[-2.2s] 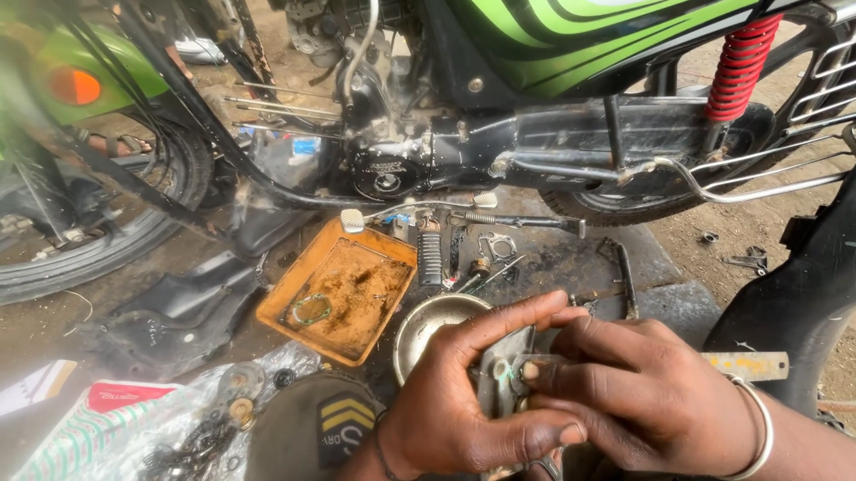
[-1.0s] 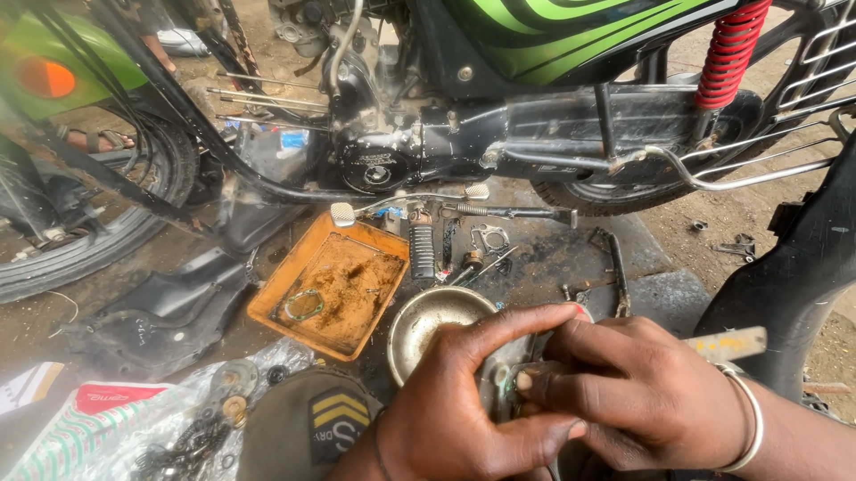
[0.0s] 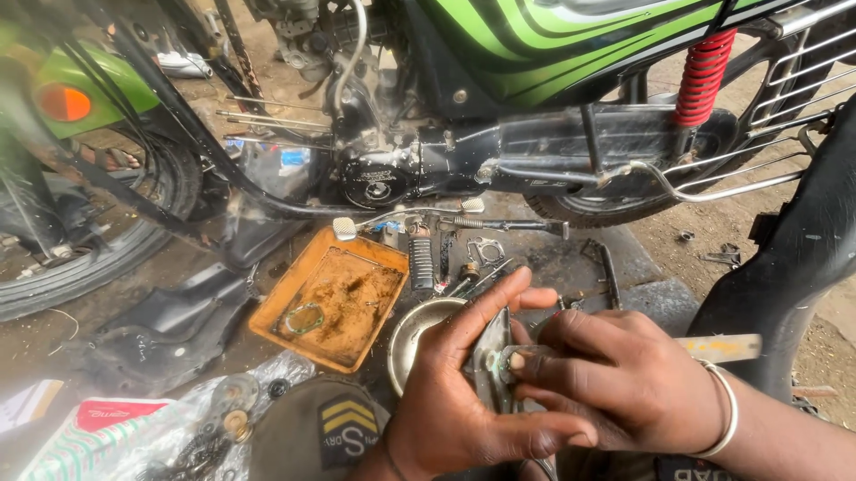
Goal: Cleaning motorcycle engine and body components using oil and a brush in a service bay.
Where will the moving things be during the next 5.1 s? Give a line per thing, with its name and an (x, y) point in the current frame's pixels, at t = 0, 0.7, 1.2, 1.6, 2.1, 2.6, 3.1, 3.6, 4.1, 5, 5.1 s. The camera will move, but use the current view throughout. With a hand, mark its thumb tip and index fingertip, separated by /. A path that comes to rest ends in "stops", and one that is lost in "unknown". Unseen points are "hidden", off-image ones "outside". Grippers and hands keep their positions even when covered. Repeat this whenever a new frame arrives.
finned metal engine cover: (494, 365) (490, 360) (487, 358) (486, 361) (487, 366) (491, 362) (496, 373) (502, 374) (511, 387) (508, 398) (506, 399)
flat steel scraper blade: (709, 349) (698, 353) (700, 356) (689, 359) (680, 361) (706, 368) (689, 367) (713, 371) (722, 344) (703, 323) (705, 318)
left hand: (567, 442)/(522, 271) (561, 421)/(527, 276) (555, 423)/(519, 277) (576, 424)/(522, 280) (588, 420)/(525, 275) (573, 430)/(519, 269) (616, 438)/(544, 287) (579, 462)/(517, 272) (603, 474)/(547, 299) (571, 444)/(568, 330) (562, 448)/(562, 325)
right hand: (535, 411)/(522, 366) (559, 426)/(525, 368) (548, 424)/(519, 371) (547, 413)/(518, 377) (536, 422)/(512, 377) (558, 424)/(522, 378) (541, 455)/(513, 394) (551, 422)/(539, 388) (560, 422)/(543, 391) (569, 430)/(539, 394) (576, 432)/(539, 393)

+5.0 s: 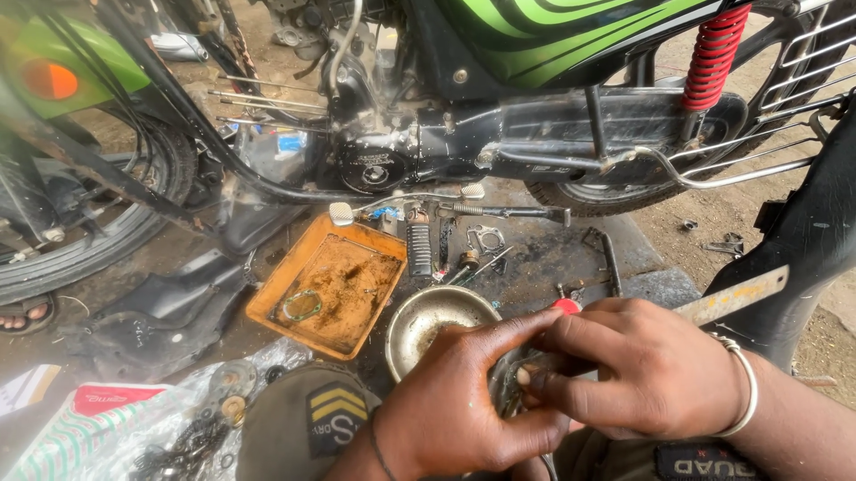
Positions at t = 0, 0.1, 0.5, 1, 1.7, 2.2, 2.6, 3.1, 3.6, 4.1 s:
finned metal engine cover: (507, 382) (505, 383) (496, 366) (506, 368) (442, 345) (465, 337) (467, 336) (454, 337) (435, 326) (428, 322)
flat steel scraper blade: (709, 307) (711, 302) (706, 321) (740, 328) (716, 353) (695, 371) (687, 372) (679, 373) (710, 379) (688, 362)
left hand: (571, 428)/(569, 315) (561, 432)/(563, 309) (565, 418)/(533, 286) (572, 453)/(547, 288) (404, 268)/(453, 252) (431, 306)/(474, 253) (426, 304)/(470, 252) (401, 289)/(457, 253) (367, 275)/(435, 244) (356, 255)/(435, 252)
right hand: (569, 415)/(539, 379) (575, 417)/(539, 378) (552, 399)/(524, 365) (575, 404)/(565, 383) (534, 428)/(514, 390) (505, 387)/(491, 353) (506, 382)/(487, 346) (496, 395)/(480, 359) (494, 404)/(473, 372) (496, 389)/(468, 362)

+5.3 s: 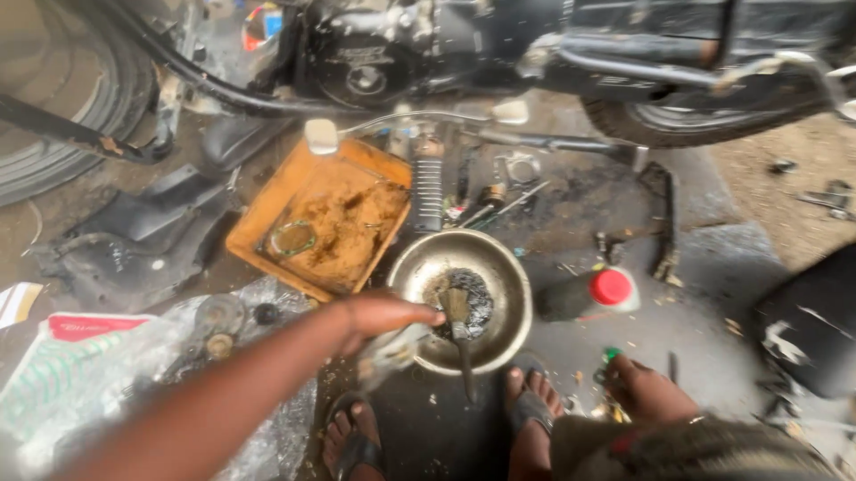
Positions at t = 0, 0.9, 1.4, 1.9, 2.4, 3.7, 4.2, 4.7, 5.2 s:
finned metal engine cover: (392, 353) (421, 307) (427, 302) (430, 299) (429, 298) (435, 305) (437, 297) (429, 283) (422, 282)
dark-handled cleaning brush: (461, 345) (494, 351) (510, 336) (466, 332) (467, 302) (472, 296) (473, 286) (500, 287) (503, 299)
left hand: (443, 318)/(428, 344) (416, 279)/(432, 278) (415, 272)/(438, 274) (420, 274)/(422, 274) (422, 258)/(440, 266) (409, 253)/(438, 267) (415, 256)/(449, 269) (403, 237)/(437, 254) (400, 239)/(413, 247)
right hand: (613, 387)/(615, 373) (491, 387)/(475, 372) (474, 340)/(469, 327) (456, 304)/(453, 301) (461, 283)/(457, 277) (447, 292)/(446, 277) (453, 280)/(454, 274) (490, 283)/(486, 287) (483, 287)/(480, 282)

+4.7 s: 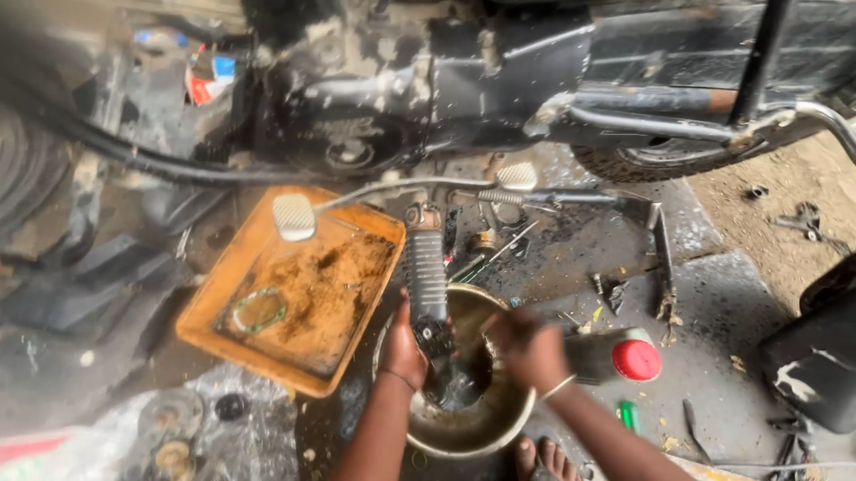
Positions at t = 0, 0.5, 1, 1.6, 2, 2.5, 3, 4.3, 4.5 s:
dark-handled cleaning brush: (506, 330) (512, 346) (493, 364) (490, 326) (472, 342) (472, 418) (504, 354) (533, 347) (481, 412)
left hand: (401, 291)/(439, 305) (397, 292)/(410, 297) (414, 299)/(443, 301) (405, 290)/(413, 303) (409, 296)/(448, 320) (419, 305)/(438, 319) (412, 293)/(435, 299) (413, 301)/(436, 314) (408, 303)/(426, 300)
right hand: (499, 333)/(495, 337) (495, 341)/(491, 336) (471, 373)/(469, 359) (483, 332)/(478, 327) (481, 341)/(470, 329) (472, 429)/(463, 417) (499, 351)/(492, 356) (507, 343)/(505, 331) (472, 425)/(466, 414)

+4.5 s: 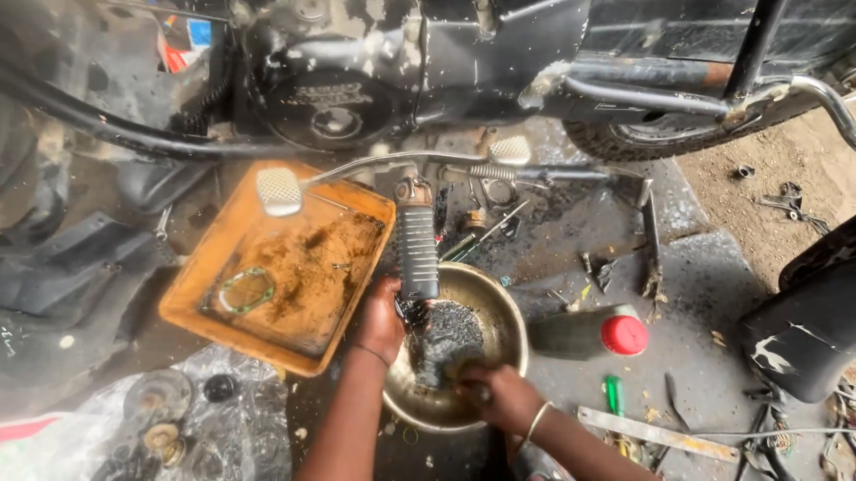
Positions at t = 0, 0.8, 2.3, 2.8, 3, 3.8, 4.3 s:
finned metal engine cover: (412, 313) (434, 316) (421, 297) (429, 301) (439, 298) (457, 307) (447, 300)
dark-handled cleaning brush: (471, 382) (501, 282) (491, 361) (482, 377) stops
plastic bottle with red cap: (586, 334) (586, 334) (586, 334) (586, 334) (631, 312) (653, 327) (746, 335)
left hand: (398, 275)/(417, 273) (422, 273)/(446, 279) (396, 257)/(413, 258) (407, 260)/(434, 257) (421, 266)/(446, 264) (432, 262)/(465, 267) (418, 262)/(444, 264)
right hand: (462, 394)/(456, 384) (489, 280)/(488, 277) (484, 365)/(478, 350) (585, 377)/(556, 309) (591, 356)/(584, 318) (558, 344)/(573, 303) (585, 351)/(577, 326)

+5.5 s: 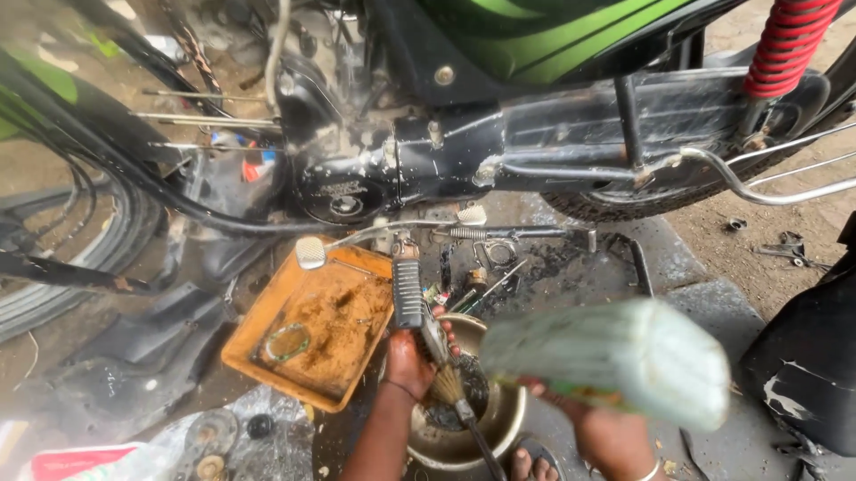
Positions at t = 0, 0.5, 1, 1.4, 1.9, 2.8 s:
finned metal engine cover: (432, 339) (443, 360) (445, 370) (433, 353) (429, 386) (451, 393)
plastic bottle with red cap: (605, 358) (601, 349) (597, 348) (573, 360) (557, 373) (566, 372)
left hand: (406, 307)/(443, 312) (441, 330)/(423, 334) (426, 331)/(443, 332) (410, 322)/(438, 326) (409, 358)/(418, 358) (445, 359)/(439, 345)
right hand: (533, 381)/(535, 356) (530, 373)/(537, 346) (523, 385)/(532, 363) (521, 398)/(532, 378) (507, 435)/(499, 402) (529, 396)/(522, 379)

